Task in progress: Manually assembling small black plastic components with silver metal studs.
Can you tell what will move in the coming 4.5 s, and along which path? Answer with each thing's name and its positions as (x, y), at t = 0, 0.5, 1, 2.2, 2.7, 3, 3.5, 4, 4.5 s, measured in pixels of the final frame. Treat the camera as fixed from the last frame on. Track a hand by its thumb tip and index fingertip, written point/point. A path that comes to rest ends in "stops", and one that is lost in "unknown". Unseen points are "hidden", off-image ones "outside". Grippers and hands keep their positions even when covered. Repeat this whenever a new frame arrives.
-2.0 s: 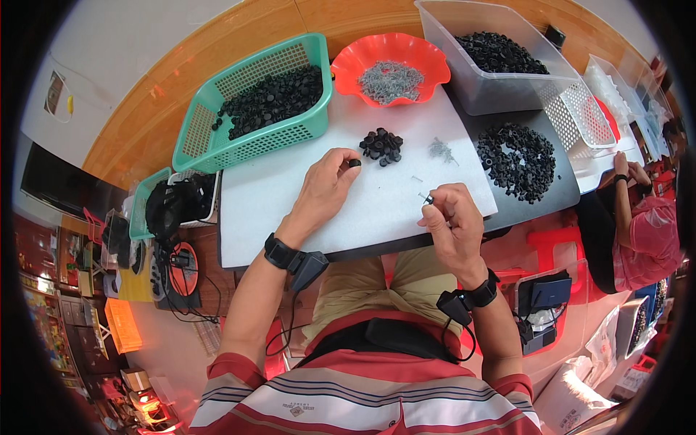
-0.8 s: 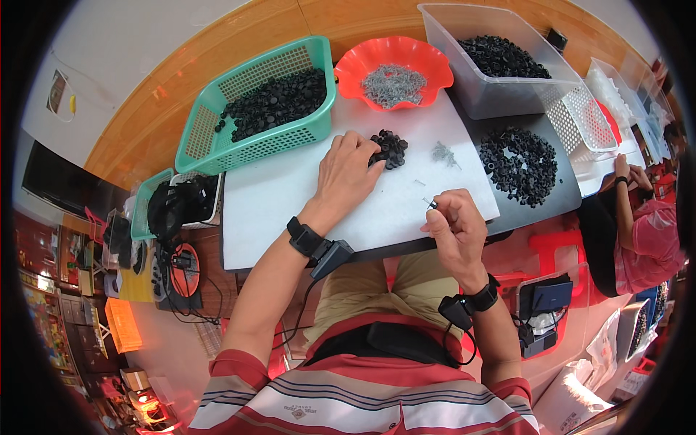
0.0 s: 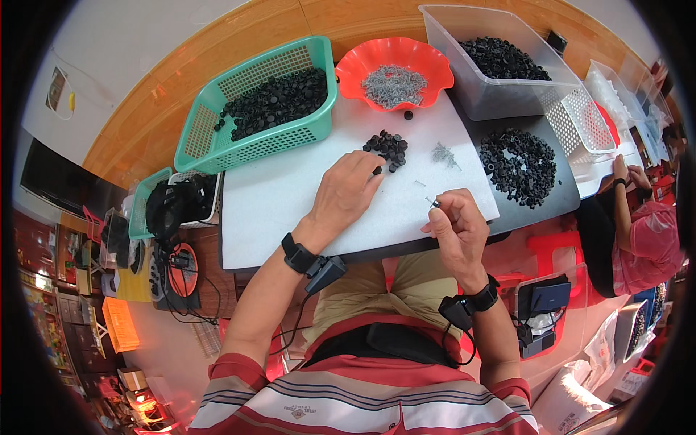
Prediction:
black plastic insert with silver stud: (435, 203) (436, 203) (430, 202) (415, 206) (405, 210) (402, 209) (401, 210) stops
round black plastic cap: hidden (367, 177) (375, 187) (390, 200) (387, 202) (391, 203) (394, 208) (400, 209) (403, 212)
left hand: (377, 179)/(378, 163) (373, 186)/(369, 174) (378, 198)/(380, 180) (381, 204)/(391, 190) (372, 196)/(388, 193) (373, 198)/(392, 194) (380, 200)/(395, 196) (387, 206)/(399, 203) (391, 210)/(401, 207)
right hand: (431, 213)/(434, 204) (432, 211)/(435, 204) (425, 211)/(430, 200) (410, 215)/(416, 203) (402, 219)/(408, 206) (400, 219)/(405, 205) (396, 221)/(403, 207) (401, 221)/(407, 205) (403, 224)/(409, 208)

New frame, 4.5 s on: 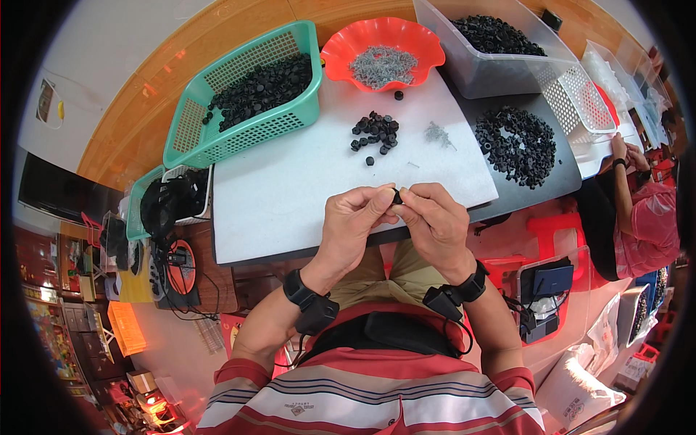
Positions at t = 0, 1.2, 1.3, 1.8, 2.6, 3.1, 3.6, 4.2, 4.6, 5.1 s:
round black plastic cap: (370, 161) (370, 161) (370, 161) (370, 161) (371, 163) (385, 173) (400, 186) (404, 189) stops
small silver stud: (413, 164) (413, 164) (413, 164) hidden hidden (407, 172) (403, 178) hidden hidden hidden
left hand: (384, 194)/(394, 190) (398, 208)/(404, 200) (398, 207)/(403, 199) (362, 180)/(357, 171) (372, 168)/(373, 154) (381, 168)/(383, 159) (389, 187)/(397, 175) (391, 190)/(400, 184) (395, 191)/(402, 189) (395, 192)/(396, 188)
right hand: (396, 209)/(401, 191) (402, 215)/(408, 207) (402, 215)/(408, 205) (412, 180)/(413, 164) (424, 176)/(418, 167) (411, 177)/(409, 170) (408, 180)/(410, 172) (409, 195)/(410, 184) (406, 205)/(410, 182) (403, 205)/(400, 184)

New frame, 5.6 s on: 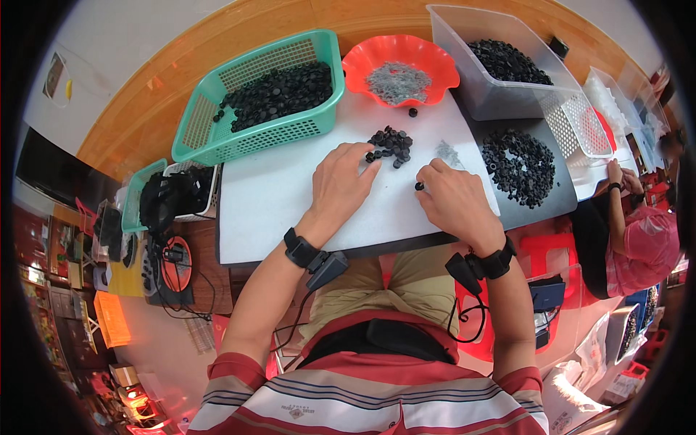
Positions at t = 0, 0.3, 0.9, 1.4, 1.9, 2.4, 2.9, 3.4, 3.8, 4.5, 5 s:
round black plastic cap: (370, 158) (371, 163) (400, 190) (403, 198) (406, 202) (409, 206) (412, 210) (407, 210) (408, 213) (408, 219) (407, 226)
left hand: (374, 165)/(368, 150) (374, 167)/(369, 157) (387, 186)/(389, 187) (398, 199)/(400, 193) (406, 205)/(409, 197) (406, 203)/(411, 193) (403, 211)/(409, 198) (406, 220)/(408, 200) (404, 222)/(411, 204) (403, 226)/(406, 212) (399, 229)/(403, 217)
right hand: (426, 193)/(427, 183) (425, 197)/(425, 186) (396, 202)/(401, 180) (406, 209)/(404, 191) (413, 209)/(414, 200) (415, 211)/(417, 199) (416, 222)/(412, 204) (415, 214)/(409, 205) (416, 216)/(408, 209) (410, 223)/(405, 214) (410, 231)/(407, 221)

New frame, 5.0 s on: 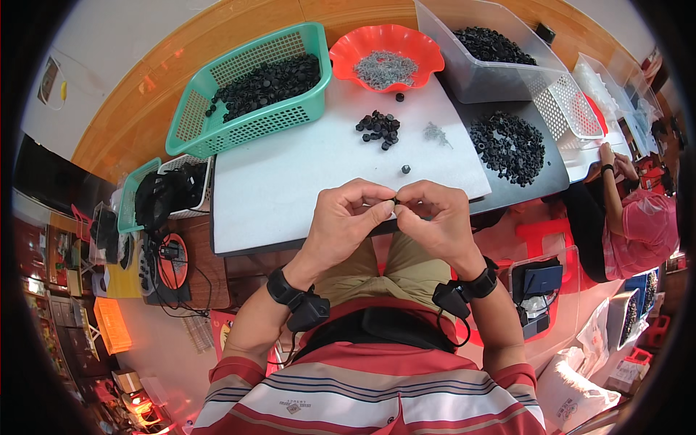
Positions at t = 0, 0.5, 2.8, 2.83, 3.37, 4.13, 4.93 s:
round black plastic cap: (396, 201) hidden (384, 193) (384, 193) (395, 201) (392, 209) (385, 211)
black plastic insert with silver stud: hidden hidden (405, 190) (404, 190) (403, 199) (406, 207) (407, 209)
left hand: (390, 207)/(393, 196) (392, 213)/(397, 198) (375, 189)/(383, 185) (375, 189)/(383, 185) (392, 204)/(397, 197) (398, 213)/(401, 204) (389, 216)/(393, 206)
right hand: (400, 209)/(397, 200) (403, 207)/(395, 200) (405, 200)/(403, 186) (404, 200)/(402, 186) (405, 205)/(399, 193) (413, 210)/(407, 199) (408, 212)/(407, 203)

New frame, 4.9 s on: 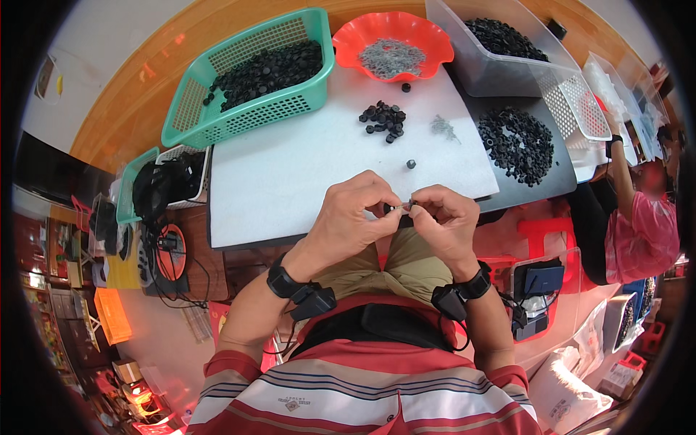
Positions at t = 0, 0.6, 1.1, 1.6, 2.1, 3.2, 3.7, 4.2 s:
round black plastic cap: (388, 208) (395, 208) (400, 207) hidden hidden hidden (408, 208) (403, 206)
black plastic insert with silver stud: (411, 206) (416, 207) (423, 212) (429, 212) (424, 214) (428, 213) (428, 212) (421, 210)
left hand: (392, 213)/(397, 203) (400, 213)/(405, 205) (406, 209)/(410, 201) (412, 215)/(418, 208) (410, 216)/(417, 208) (410, 211)/(414, 205) (402, 213)/(410, 197) (388, 207)/(402, 192)
right hand: (413, 209)/(411, 200) (421, 209)/(417, 200) (418, 219)/(421, 210) (426, 221)/(433, 211) (427, 224)/(427, 212) (431, 221)/(432, 206) (431, 220)/(430, 205) (423, 220)/(423, 204)

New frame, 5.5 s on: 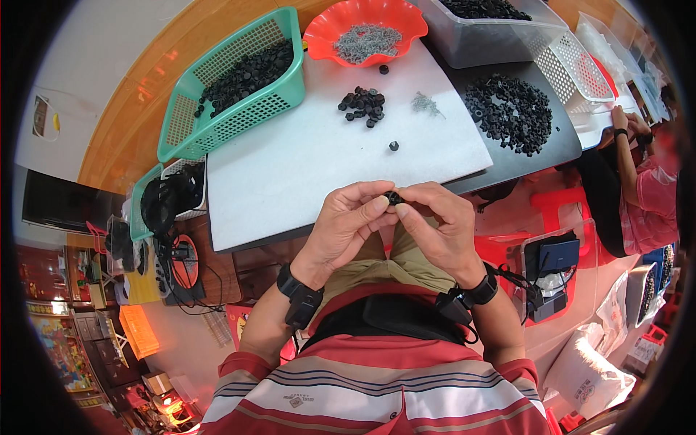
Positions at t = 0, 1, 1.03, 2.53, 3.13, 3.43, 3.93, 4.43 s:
round black plastic cap: (391, 197) (395, 196) (395, 196) (403, 197) (404, 196) (405, 196) stops
left hand: (377, 201)/(389, 185) (381, 199)/(392, 183) (382, 199)/(392, 184) (388, 196)/(400, 185) (390, 194)/(403, 185) (391, 194)/(404, 186) (391, 195)/(403, 185) (395, 201)/(406, 192)
right hand: (403, 210)/(399, 193) (405, 207)/(403, 190) (404, 207)/(404, 190) (406, 208)/(413, 190) (410, 206)/(412, 187) (411, 206)/(413, 188) (410, 208)/(413, 191) (409, 210)/(415, 196)

